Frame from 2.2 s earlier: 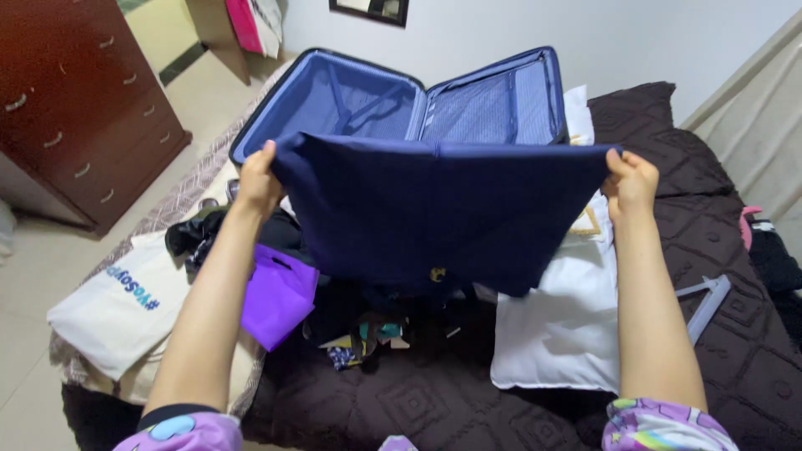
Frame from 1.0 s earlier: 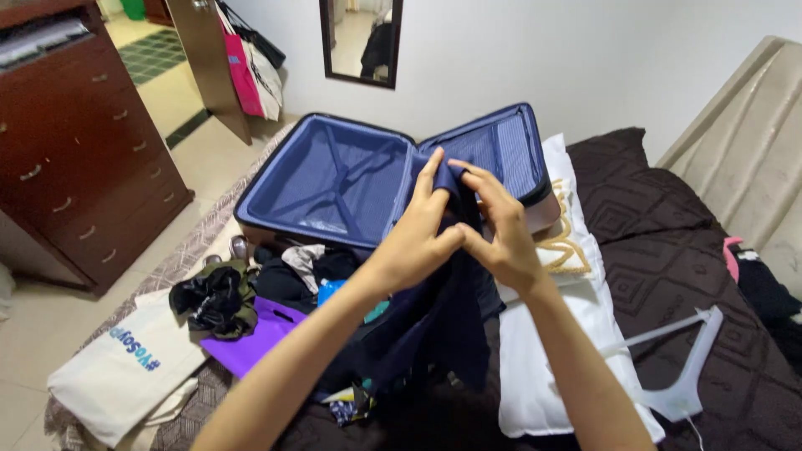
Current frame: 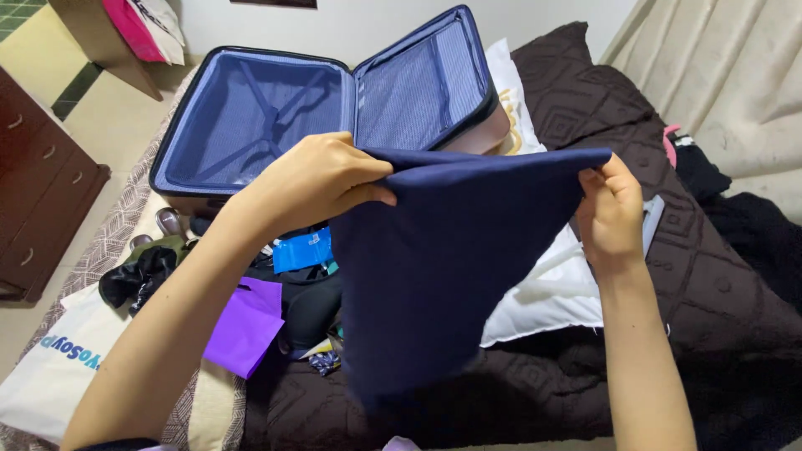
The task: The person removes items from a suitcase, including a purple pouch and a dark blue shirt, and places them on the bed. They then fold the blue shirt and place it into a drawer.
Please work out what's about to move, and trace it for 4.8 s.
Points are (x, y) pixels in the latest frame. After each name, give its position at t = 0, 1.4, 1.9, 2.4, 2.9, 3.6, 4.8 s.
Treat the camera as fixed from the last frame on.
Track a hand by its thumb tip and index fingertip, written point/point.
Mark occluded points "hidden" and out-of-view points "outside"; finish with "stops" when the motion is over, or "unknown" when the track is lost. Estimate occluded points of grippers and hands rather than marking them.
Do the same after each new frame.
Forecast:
navy blue fabric tote bag with gold lettering: (432, 251) (378, 243) (375, 238) (413, 287) (435, 327) (511, 311) (532, 279)
left hand: (394, 206)/(358, 188) (366, 144)/(362, 143) (352, 125)/(342, 122) (308, 212)/(302, 207) (423, 287)/(457, 211) (491, 335)/(533, 252) (528, 270)/(518, 230)
right hand: (579, 170)/(570, 162) (493, 257)/(495, 203) (475, 235)/(471, 206) (496, 234)/(491, 232) (554, 265)/(540, 276) (627, 196)/(597, 185) (607, 175)/(584, 212)

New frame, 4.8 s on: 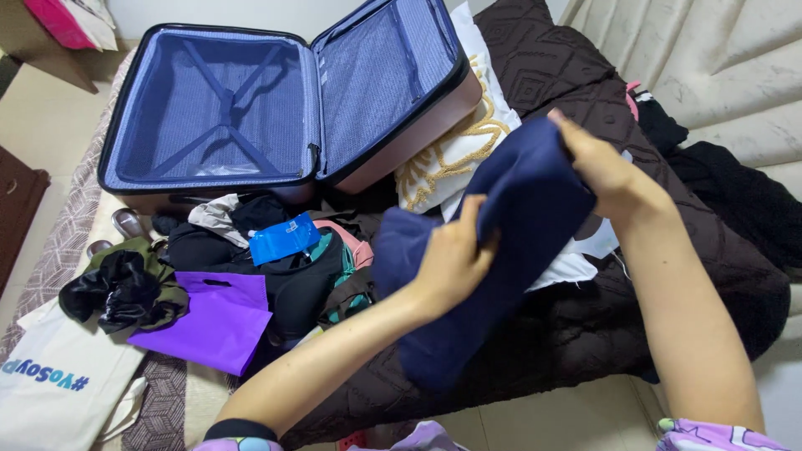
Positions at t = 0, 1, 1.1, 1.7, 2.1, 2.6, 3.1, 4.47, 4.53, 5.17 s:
navy blue fabric tote bag with gold lettering: (501, 244) (478, 245) (455, 243) (495, 222) (515, 282) (412, 185) (348, 174) (365, 180) (371, 177) (377, 169)
left hand: (496, 237)/(483, 198) (420, 264)/(412, 242) (462, 365)/(477, 321) (346, 219)/(356, 225) (369, 227)/(369, 228) (180, 164)/(207, 134) (134, 85)/(121, 68) outside (62, 75)/(30, 44) (275, 85)/(267, 40)
right hand: (562, 132)/(544, 171) (536, 138)/(523, 121) (544, 113)/(520, 89) (749, 94)/(725, 130) (762, 124)/(747, 157) (646, 161)/(634, 152) (580, 100)/(570, 88) (629, 64)/(635, 66) (610, 65)/(618, 68) (450, 62)/(461, 58)

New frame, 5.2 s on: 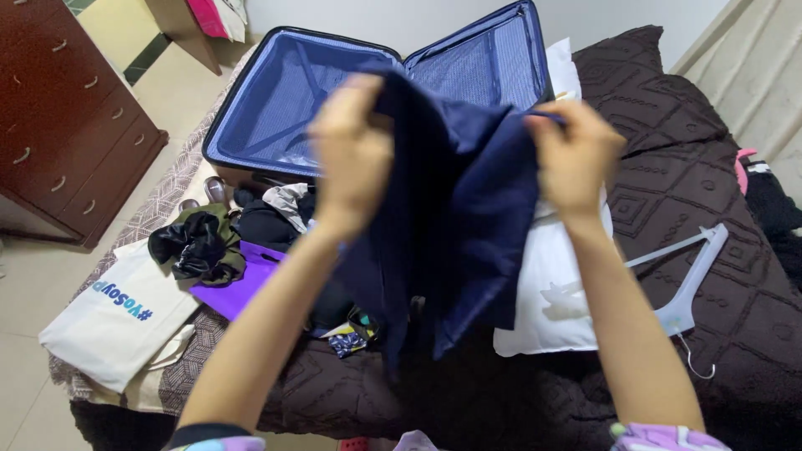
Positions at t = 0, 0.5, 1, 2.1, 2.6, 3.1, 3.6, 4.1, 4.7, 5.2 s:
navy blue fabric tote bag with gold lettering: (445, 207) (427, 338) (392, 234) (481, 308) (554, 327) (558, 387) (533, 355) (557, 213) (449, 376) (467, 327)
left hand: (369, 120)/(372, 83) (110, 138)/(84, 113) (448, 94)/(448, 77) (370, 325)/(375, 308) (444, 354)/(446, 329) (447, 450)/(451, 424) (426, 383)/(405, 351) unknown
right hand: (534, 117)/(545, 114) (653, 109)/(644, 108) (439, 92)/(440, 92) (588, 219)/(588, 216) (635, 258)/(639, 262) (733, 315)/(703, 314) (674, 289)/(672, 300) (736, 217)/(756, 214) outside (526, 356)/(532, 348)

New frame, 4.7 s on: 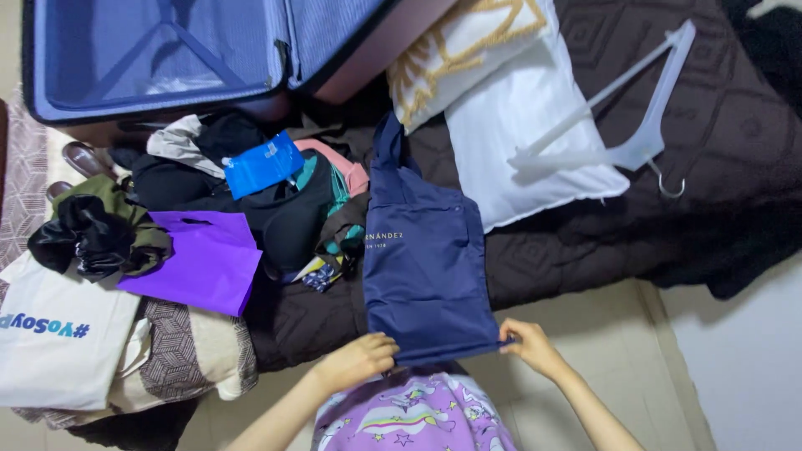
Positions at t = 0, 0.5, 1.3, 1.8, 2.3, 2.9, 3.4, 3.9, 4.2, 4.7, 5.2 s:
navy blue fabric tote bag with gold lettering: (426, 269) (436, 220) (429, 206) (419, 210) (426, 213) (432, 205) (428, 209) (429, 207) (443, 226) (426, 151) (396, 248)
left hand: (380, 370)/(385, 362) (403, 234)/(397, 221) (414, 219)/(399, 182) (377, 244)/(386, 226) (399, 197)/(386, 175) (397, 179)/(380, 185) (407, 198)/(378, 187) (418, 197)/(419, 185) (416, 182)/(421, 172) (437, 206)/(438, 187) (377, 317)/(385, 306)
right hand: (501, 348)/(503, 337) (505, 230)/(511, 221) (458, 183)/(466, 161) (458, 265)/(444, 235) (462, 218)/(464, 212) (429, 211)/(434, 186) (426, 226)/(430, 196) (445, 207)/(457, 181) (464, 200)/(441, 209) (465, 213)/(498, 142) (437, 315)/(413, 290)

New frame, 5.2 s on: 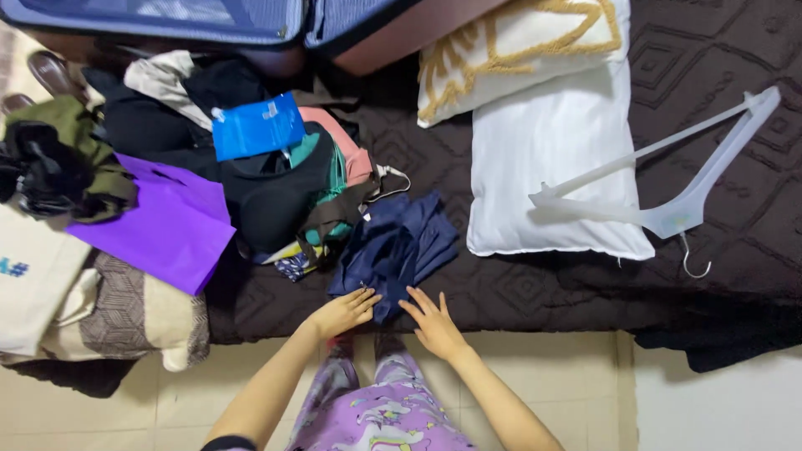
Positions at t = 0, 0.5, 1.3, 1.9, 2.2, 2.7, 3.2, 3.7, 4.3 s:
navy blue fabric tote bag with gold lettering: (391, 251) (384, 256) (410, 241) (409, 249) (409, 257) (409, 260) (411, 259) (412, 260) (412, 253)
left hand: (362, 319)/(371, 309) (352, 320)/(373, 305) (398, 210)/(384, 195) (408, 207)/(402, 206) (410, 202)/(408, 198) (414, 204)/(415, 198) (416, 206)/(420, 197) (423, 203)/(423, 195) (410, 204)/(417, 187)
right hand: (424, 327)/(403, 298) (384, 267)/(394, 234) (401, 283)/(406, 268) (451, 203)/(443, 178) (425, 203)/(421, 198) (425, 201)/(427, 199) (427, 202)/(428, 199) (429, 199)/(425, 194) (438, 191)/(438, 175)

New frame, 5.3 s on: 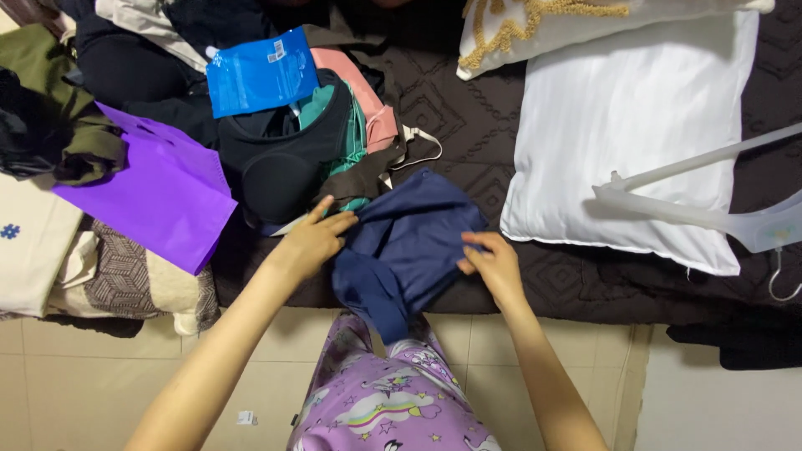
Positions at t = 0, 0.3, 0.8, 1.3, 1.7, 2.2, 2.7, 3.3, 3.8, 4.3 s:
navy blue fabric tote bag with gold lettering: (403, 248) (396, 250) (427, 298) (426, 288) (433, 285) (455, 329) (440, 433) outside (516, 413) outside
left hand: (326, 252)/(333, 246) (341, 287)/(371, 265) (345, 269)/(353, 254) (328, 261)/(315, 215) (473, 279)/(473, 257) (441, 289)/(441, 279) (421, 377)/(411, 363) (404, 383)/(387, 401) (432, 364)/(441, 358) (479, 267)/(491, 225)
right hand: (468, 256)/(463, 245) (447, 221)/(437, 195) (454, 245)/(472, 239) (462, 237)/(470, 237) (470, 234)/(474, 226) (465, 276)/(469, 271) (458, 359)/(449, 336) (448, 411)/(432, 399) (638, 399)/(643, 383) unknown

